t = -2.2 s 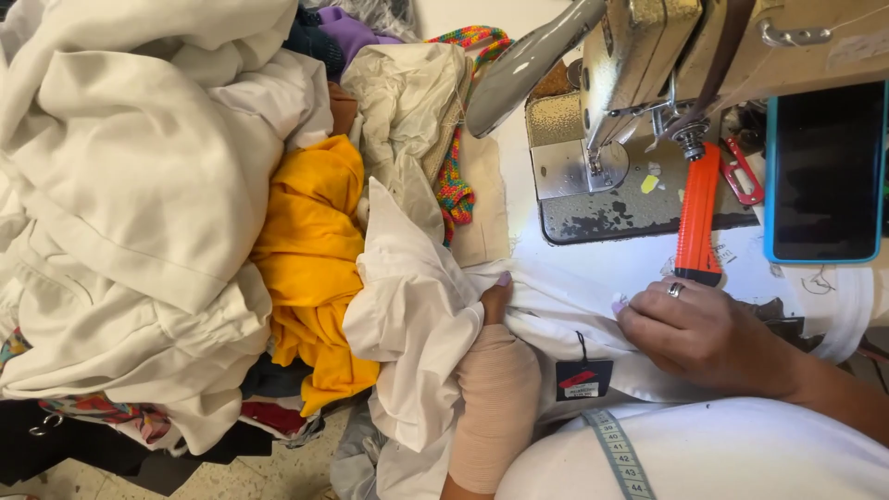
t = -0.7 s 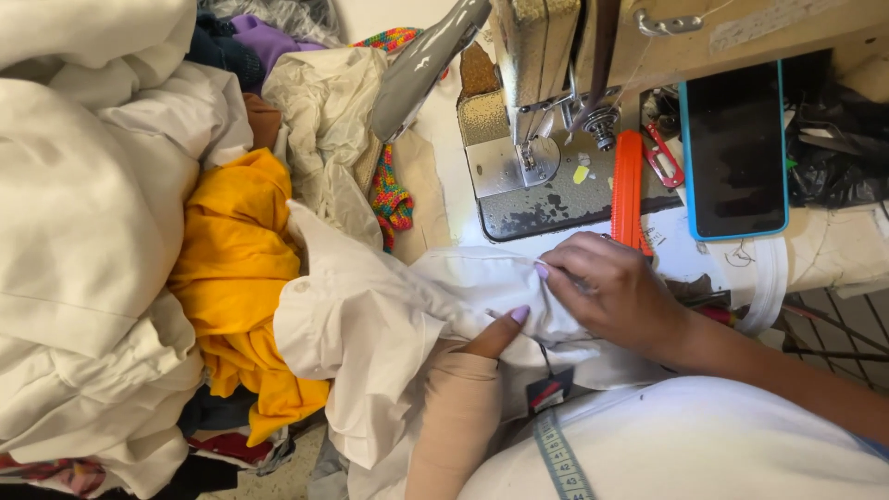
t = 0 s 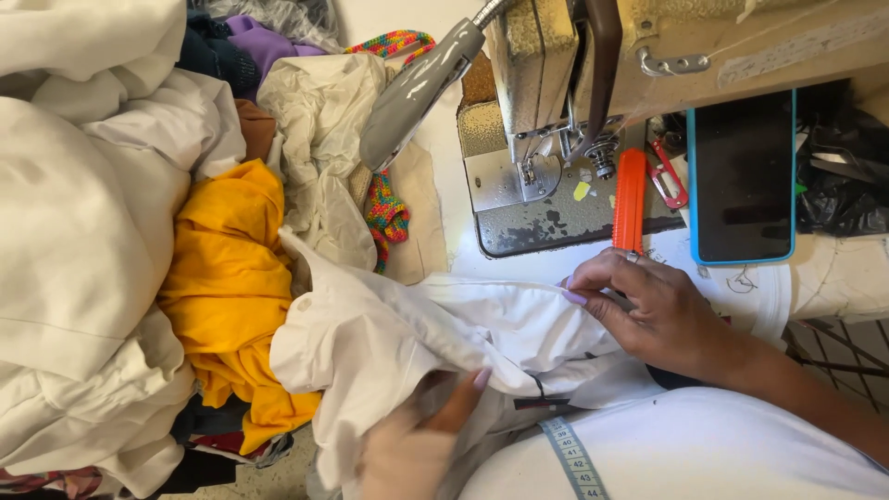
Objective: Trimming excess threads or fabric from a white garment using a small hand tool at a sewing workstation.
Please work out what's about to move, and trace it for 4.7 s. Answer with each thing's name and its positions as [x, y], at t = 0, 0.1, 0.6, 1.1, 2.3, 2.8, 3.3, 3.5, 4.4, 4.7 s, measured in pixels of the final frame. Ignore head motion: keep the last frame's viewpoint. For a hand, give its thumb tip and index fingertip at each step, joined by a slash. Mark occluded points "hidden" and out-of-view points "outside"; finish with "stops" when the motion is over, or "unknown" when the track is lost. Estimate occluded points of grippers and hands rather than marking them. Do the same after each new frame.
white garment with hang tag: [438, 340] [439, 352] [524, 364] [541, 414] [527, 344] [521, 344] [525, 346] [527, 349] [534, 380] [554, 389]
red thread snips: [667, 176] [667, 176] [667, 176] [667, 176] [667, 176] [660, 183] [652, 191] [647, 218] [618, 368] [637, 401]
orange utility knife: [631, 206] [631, 206] [631, 206] [631, 206] [631, 206] [631, 206] [631, 206] [590, 229] [651, 184] [651, 184]
left hand: [475, 380]/[389, 354] [468, 412]/[400, 369] [494, 281]/[502, 272] [532, 371]/[519, 359] [513, 285]/[518, 288] [493, 292]/[512, 284] [514, 295]/[517, 288] [520, 300]/[521, 292] [506, 370]/[502, 336] [536, 353]/[536, 344]
right hand: [574, 303]/[572, 285] [576, 310]/[572, 294] [608, 323]/[600, 311] [590, 381]/[589, 368] [609, 233]/[613, 210] [641, 192]/[626, 170] [681, 196]/[639, 142] [584, 206]/[617, 165] [596, 338]/[597, 333] [604, 367]/[615, 355]

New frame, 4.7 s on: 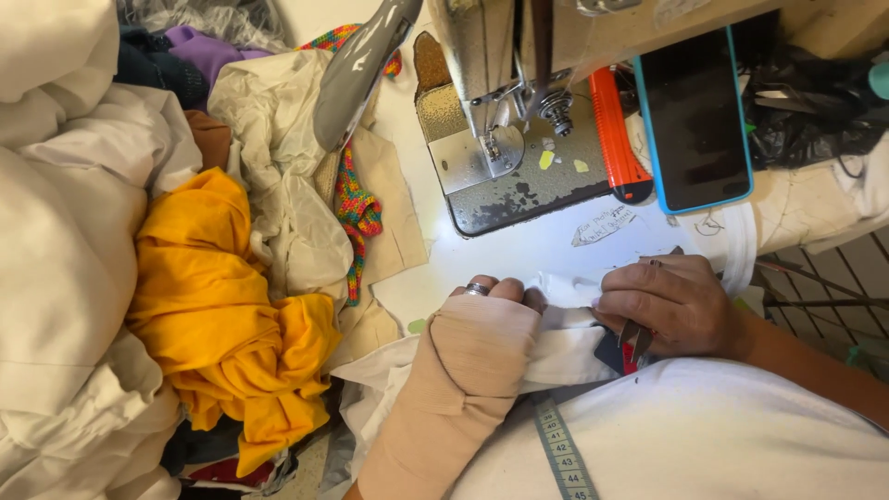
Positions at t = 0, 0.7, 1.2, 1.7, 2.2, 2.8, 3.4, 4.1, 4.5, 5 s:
white garment with hang tag: [553, 347] [545, 370] [554, 351] [515, 315] [511, 322] stops
red thread snips: [632, 342] [642, 381] [633, 234] [555, 239] [544, 259] [540, 265] [533, 262] [525, 257] [548, 243] [548, 255]
left hand: [531, 318]/[529, 310] [521, 332]/[515, 333] [533, 290]/[535, 286] [498, 262]/[504, 261] [497, 263]/[480, 231] [501, 272]/[484, 242] [502, 273]/[491, 262] [489, 261]/[499, 265] [497, 263]/[498, 262] [503, 264]/[504, 267]
right hand: [596, 316]/[605, 303] [599, 326]/[582, 320] [575, 241]/[574, 236] [539, 244]/[525, 237] [534, 276]/[529, 280] [523, 280]/[523, 284] [527, 277]/[523, 275] [515, 277]/[500, 244] [530, 265]/[519, 230] [529, 276]/[512, 243]

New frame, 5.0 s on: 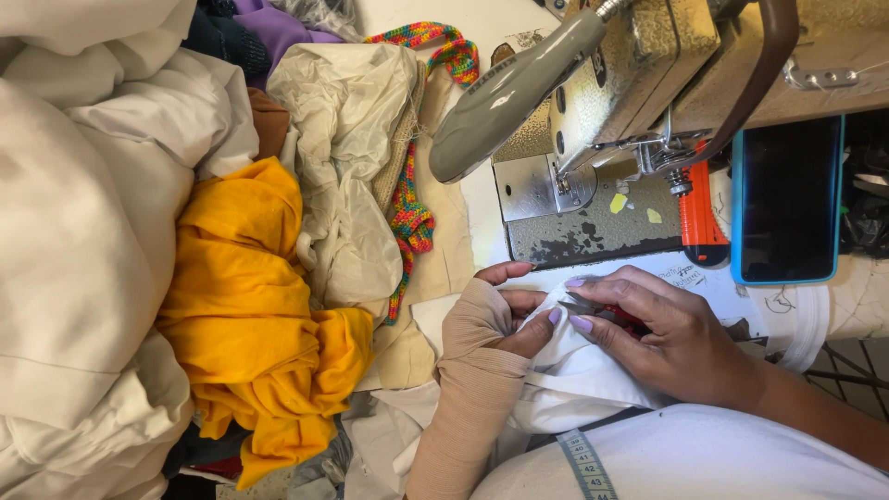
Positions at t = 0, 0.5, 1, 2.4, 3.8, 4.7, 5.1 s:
white garment with hang tag: [556, 375] [555, 375] [557, 379] [552, 381] [559, 362] [584, 366] [584, 368]
red thread snips: [611, 314] [615, 307] [601, 331] [593, 338] hidden [743, 274] [796, 247]
left hand: [556, 312]/[555, 314] [554, 313]/[551, 307] [553, 311]/[524, 272] [552, 312]/[523, 275] [544, 290]/[539, 292] [612, 310]/[607, 292] [617, 308]/[610, 298]
right hand: [584, 330]/[571, 291] [590, 327]/[587, 288] [609, 316]/[573, 296] [598, 316]/[565, 302] [760, 288]/[731, 285] [691, 285]/[707, 285] [729, 243]/[757, 246]

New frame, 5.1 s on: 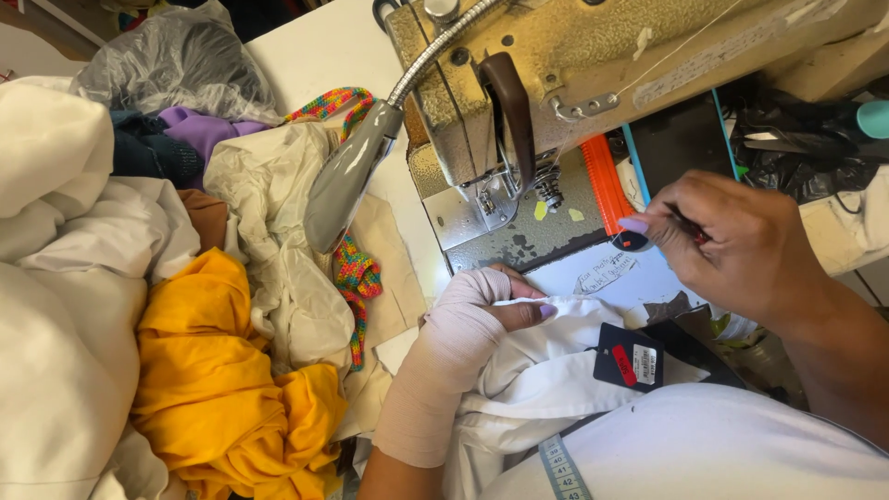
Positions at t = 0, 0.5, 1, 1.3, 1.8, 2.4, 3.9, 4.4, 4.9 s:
white garment with hang tag: [535, 372] [537, 369] [532, 375] [531, 374] [530, 372] [533, 372] [487, 388] [525, 405] [531, 400]
red thread snips: [685, 224] [644, 273] [609, 315] [607, 308] [590, 302] [613, 285] [571, 346] [569, 378] [593, 288]
left hand: [552, 311]/[546, 302] [556, 312]/[550, 300] [550, 311]/[549, 301] [551, 314]/[551, 306] [551, 313]/[548, 307] [565, 308]/[558, 297] [505, 346]/[505, 321] [515, 314]/[517, 293] [529, 329]/[516, 290]
right hand: [631, 231]/[653, 229] [644, 290]/[605, 245] [587, 336]/[602, 338] [583, 321]/[613, 330] [571, 316]/[597, 324] [574, 296]/[575, 308] [562, 334]/[546, 318] [545, 351]/[538, 341] [561, 332]/[552, 290]

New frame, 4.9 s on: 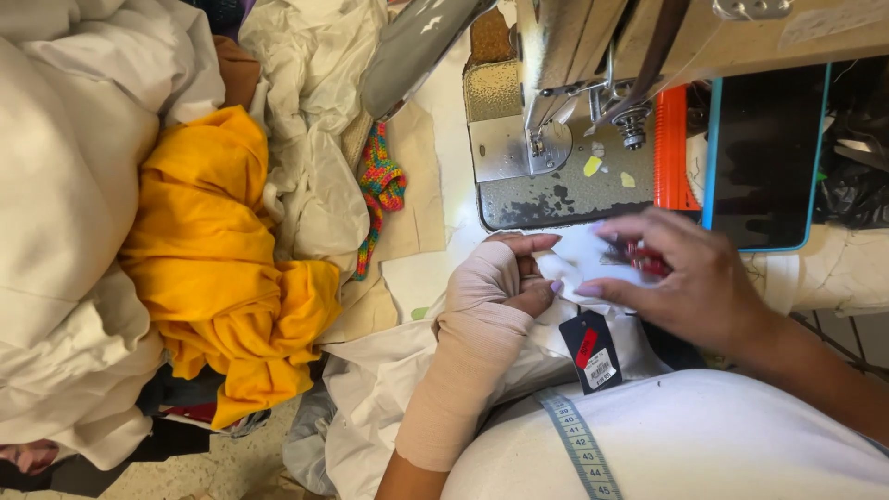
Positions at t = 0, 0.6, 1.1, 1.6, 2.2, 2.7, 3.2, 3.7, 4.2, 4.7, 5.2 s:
white garment with hang tag: [535, 354] [535, 357] [532, 354] [535, 348] [534, 349] [530, 329] [534, 354] [525, 348] stops
red thread snips: [639, 256] [585, 268] [576, 270] [577, 271] [578, 279] [612, 309] [622, 364] [611, 354] [532, 268] [526, 266] [525, 267]
left hand: [553, 285]/[551, 241] [557, 295]/[547, 233] [555, 296]/[547, 233] [558, 296]/[550, 234] [559, 295]/[550, 235] [510, 285]/[497, 233] [516, 280]/[499, 247] [516, 284]/[503, 262] [522, 296]/[501, 247] stops
right hand: [590, 293]/[592, 249] [569, 284]/[581, 257] [554, 284]/[583, 262] [561, 293]/[567, 269] [573, 297]/[594, 284] [586, 326]/[584, 303] [605, 381]/[606, 364] [604, 369]/[612, 356] [527, 282]/[549, 259] [513, 279]/[553, 259] [514, 278]/[549, 259]

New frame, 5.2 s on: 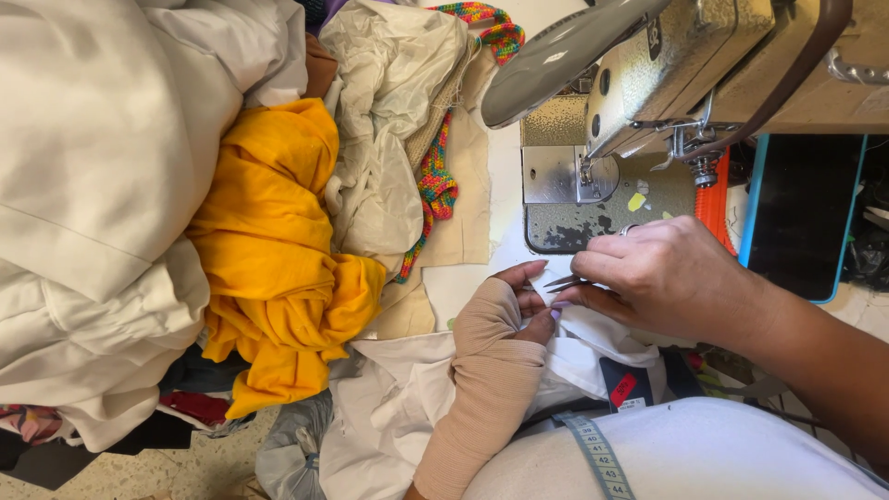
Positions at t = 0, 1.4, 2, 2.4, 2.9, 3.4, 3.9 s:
red thread snips: [572, 282] [581, 284] [578, 287] [583, 284] [609, 272] [585, 294] [590, 302]
left hand: [555, 311]/[540, 264] [550, 306]/[534, 259] [546, 302]/[536, 260] [546, 306]/[539, 263] [574, 311]/[541, 261] [564, 315]/[544, 261] [562, 316]/[563, 288]
right hand: [561, 291]/[597, 277] [562, 303]/[611, 281] [559, 309]/[600, 285] [563, 315]/[594, 292] [587, 314]/[587, 291] [587, 298]/[566, 292] [598, 290]/[576, 284]

